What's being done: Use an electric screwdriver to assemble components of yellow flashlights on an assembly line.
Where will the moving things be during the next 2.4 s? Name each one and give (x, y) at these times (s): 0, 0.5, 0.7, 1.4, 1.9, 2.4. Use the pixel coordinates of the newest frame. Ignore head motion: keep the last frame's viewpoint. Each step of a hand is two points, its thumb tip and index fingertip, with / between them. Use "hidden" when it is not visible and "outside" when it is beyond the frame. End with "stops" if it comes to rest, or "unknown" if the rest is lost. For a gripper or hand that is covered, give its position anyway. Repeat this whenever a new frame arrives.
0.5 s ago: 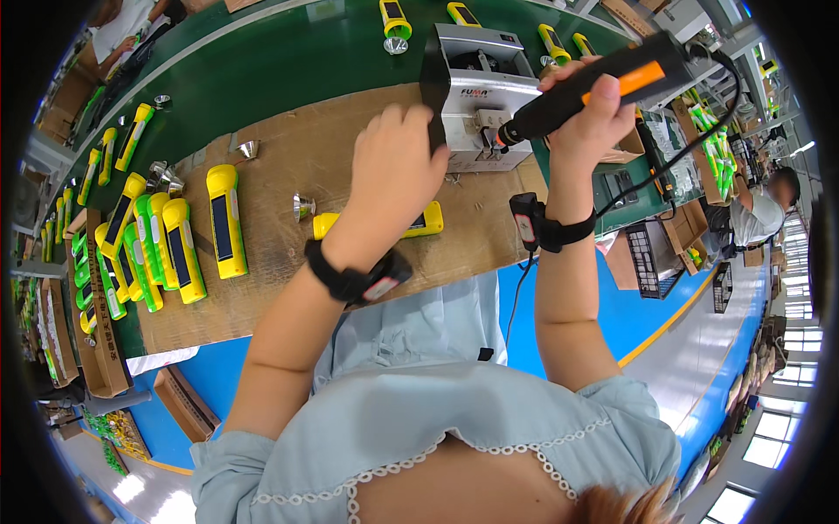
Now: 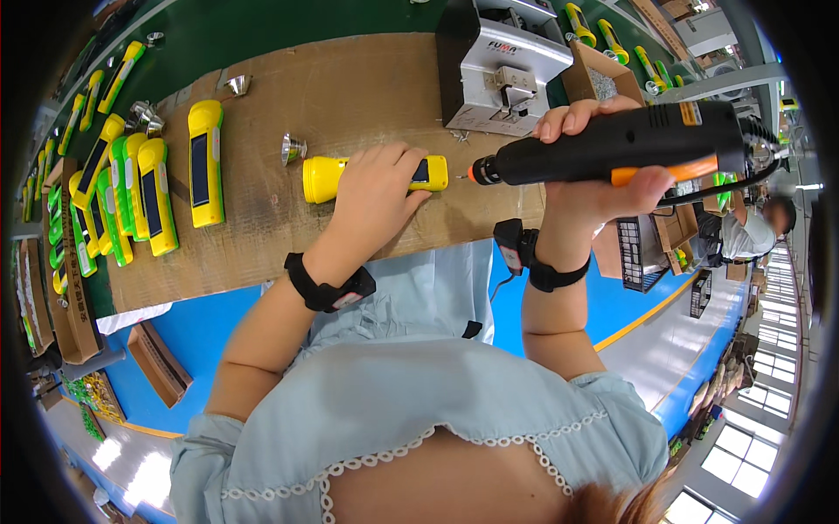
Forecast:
black and orange electric screwdriver: (613, 147) (560, 136) (555, 134) (656, 110) (619, 94) (566, 106)
yellow flashlight with solar panel: (375, 177) (374, 180) (374, 178) (371, 195) stops
left hand: (422, 194)/(426, 158) (427, 199)/(426, 158) (431, 199)/(426, 158) (437, 208)/(429, 171) stops
right hand: (673, 187)/(598, 100) (570, 168)/(533, 107) (561, 167)/(525, 106) (725, 165)/(671, 69) (701, 124)/(615, 55) (646, 141)/(543, 73)

